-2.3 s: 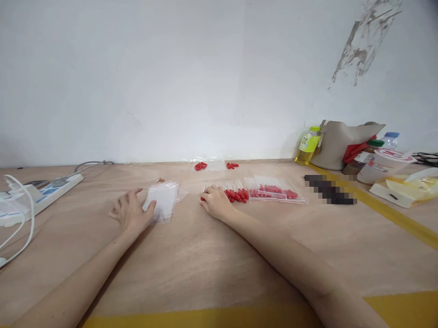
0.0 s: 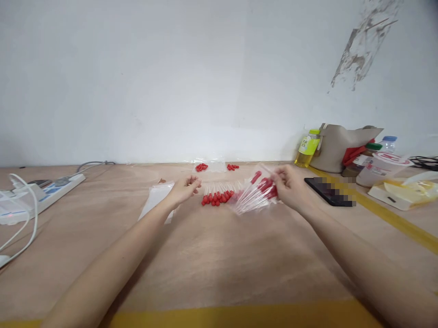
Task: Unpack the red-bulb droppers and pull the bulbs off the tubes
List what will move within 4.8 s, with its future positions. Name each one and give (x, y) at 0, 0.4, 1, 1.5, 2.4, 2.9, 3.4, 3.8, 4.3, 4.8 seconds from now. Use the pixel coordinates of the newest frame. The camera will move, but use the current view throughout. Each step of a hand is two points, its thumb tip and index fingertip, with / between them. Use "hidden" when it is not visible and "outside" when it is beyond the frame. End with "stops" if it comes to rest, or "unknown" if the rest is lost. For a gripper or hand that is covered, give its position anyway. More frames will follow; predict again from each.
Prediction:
clear zip bag with red seal: (255, 193) (210, 260) (220, 266) (222, 273) (228, 273) (227, 271) (235, 265) (235, 265) (236, 257) (228, 237)
left hand: (203, 180)/(200, 183) (219, 218)/(223, 214) (220, 222)/(211, 233) (219, 233)/(214, 232) (219, 235)/(214, 237) (219, 227)/(212, 228) (220, 227)/(214, 234) (217, 227)/(213, 232) (213, 224)/(213, 227) (204, 227)/(212, 227)
right hand: (270, 174)/(273, 176) (216, 219)/(222, 221) (220, 226)/(221, 215) (218, 231)/(215, 228) (220, 230)/(222, 231) (224, 227)/(221, 231) (225, 222)/(224, 226) (225, 223)/(221, 229) (225, 227)/(224, 229) (243, 249)/(242, 231)

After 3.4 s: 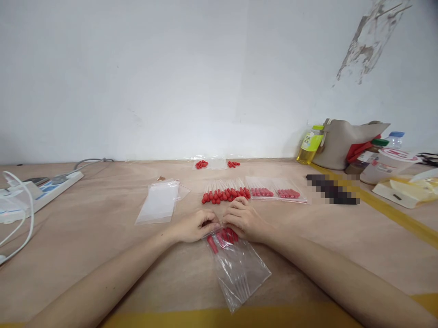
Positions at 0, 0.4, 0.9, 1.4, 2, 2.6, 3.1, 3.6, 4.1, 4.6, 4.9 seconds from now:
clear zip bag with red seal: (237, 266) (237, 265) (237, 257) (228, 236) (227, 225) stops
bunch of red-bulb droppers: hidden hidden hidden hidden hidden (224, 223) (223, 221) (186, 205) (192, 185) (200, 194) (200, 195)
left hand: (221, 226)/(215, 233) (218, 226)/(213, 231) (214, 223)/(213, 226) (204, 226)/(212, 226) (216, 234)/(217, 220) (214, 229)/(217, 225) (214, 226)/(220, 219) (178, 199)/(180, 197) (191, 189)/(194, 187) (202, 202)/(202, 194) (201, 203)/(201, 193)
right hand: (226, 221)/(225, 225) (226, 222)/(222, 228) (225, 226)/(225, 228) (245, 249)/(243, 229) (246, 235)/(245, 227) (246, 230)/(247, 226) stops

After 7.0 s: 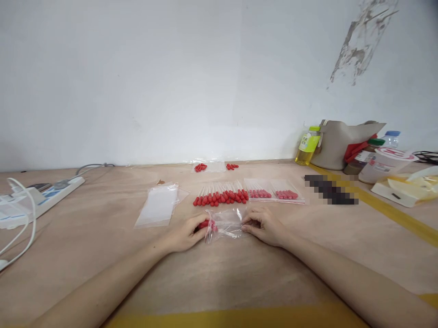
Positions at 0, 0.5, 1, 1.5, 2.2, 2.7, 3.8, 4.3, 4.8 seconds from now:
clear zip bag with red seal: (224, 224) (224, 223) (223, 223) (224, 224) (224, 222) (226, 227) (159, 196) (159, 199) (155, 203)
clear zip bag with red seal: (259, 190) (259, 190) (259, 190) (259, 190) (259, 190) (259, 190) (258, 190) (273, 181) (253, 200)
bunch of red-bulb droppers: (214, 227) (179, 206) (192, 190) (195, 195) stops
left hand: (210, 226)/(211, 230) (172, 207)/(176, 203) (190, 194)/(197, 194) (197, 200)/(200, 196) (190, 193)/(190, 194) (218, 245)/(228, 224) (159, 195)/(151, 196) (153, 198)/(140, 188) (192, 180)/(191, 189)
right hand: (244, 227)/(243, 227) (243, 227)/(245, 228) (244, 226)/(244, 228) (243, 227)/(244, 228) (246, 220)/(244, 222) (244, 242)/(234, 215) (271, 199)/(270, 201) (290, 179)/(291, 179) (263, 209)/(262, 203)

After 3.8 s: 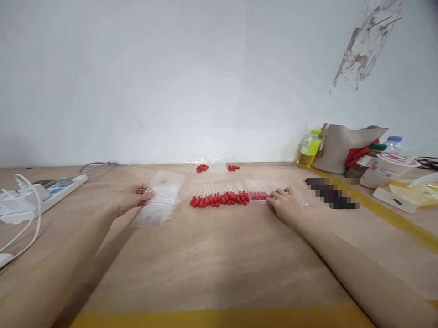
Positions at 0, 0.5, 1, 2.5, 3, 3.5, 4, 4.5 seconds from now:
clear zip bag with red seal: (259, 191) (274, 183) (253, 202) (238, 235) (236, 240) (237, 239) (235, 227) (239, 226)
left hand: (161, 194)/(153, 195) (155, 197)/(142, 187) (194, 180)/(193, 189) (228, 227)/(224, 225) (224, 223)/(217, 224) (221, 221)/(217, 218) (215, 224)/(219, 225) (228, 232)/(232, 223)
right hand: (272, 201)/(270, 203) (290, 182)/(292, 182) (264, 210)/(263, 204) (224, 217)/(213, 218) (224, 217)/(218, 224) (225, 215)/(222, 218) (243, 238)/(241, 225) (243, 225)/(244, 220)

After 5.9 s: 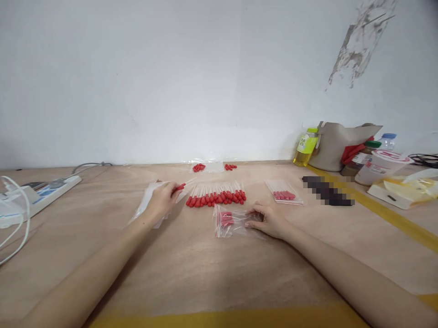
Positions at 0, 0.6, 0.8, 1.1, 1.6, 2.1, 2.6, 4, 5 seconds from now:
clear zip bag with red seal: (235, 221) (235, 221) (236, 221) (236, 222) (234, 224) (233, 222) (233, 223) (241, 252) (232, 228)
bunch of red-bulb droppers: (185, 185) (185, 195) (185, 196) stops
red-bulb dropper: hidden hidden hidden hidden (226, 225) (207, 206) (184, 188) (184, 198) (184, 198)
pair of red-bulb droppers: hidden hidden hidden hidden hidden (230, 219) (230, 220) (232, 246) (232, 236)
left hand: (182, 189)/(180, 190) (190, 197)/(189, 198) (186, 196)/(186, 198) (192, 199)/(192, 200) (224, 230)/(222, 226) (197, 200)/(193, 200) (181, 191)/(177, 192) (219, 233)/(232, 222) (225, 237)/(233, 224)
right hand: (246, 225)/(247, 216) (246, 225)/(247, 218) (246, 224)/(247, 218) (247, 223)/(245, 218) (244, 221)/(243, 220) (244, 222)/(243, 220) (244, 222)/(243, 220) (254, 231)/(258, 228) (247, 232)/(241, 229)

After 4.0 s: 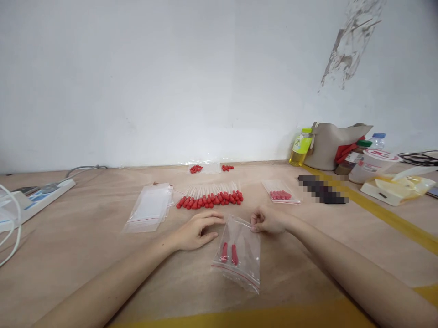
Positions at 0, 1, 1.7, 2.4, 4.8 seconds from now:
clear zip bag with red seal: (239, 252) (229, 229) (220, 229) (225, 228) hidden
pair of red-bulb droppers: (230, 247) (229, 237) (225, 236) (272, 187) (244, 195)
left hand: (216, 235)/(229, 224) (222, 238)/(231, 225) (217, 245)/(223, 225) (224, 249)/(235, 229) unknown
right hand: (252, 231)/(255, 229) (244, 233)/(238, 230) (234, 243)/(234, 230) (278, 182)/(275, 180) (246, 202)/(242, 197)

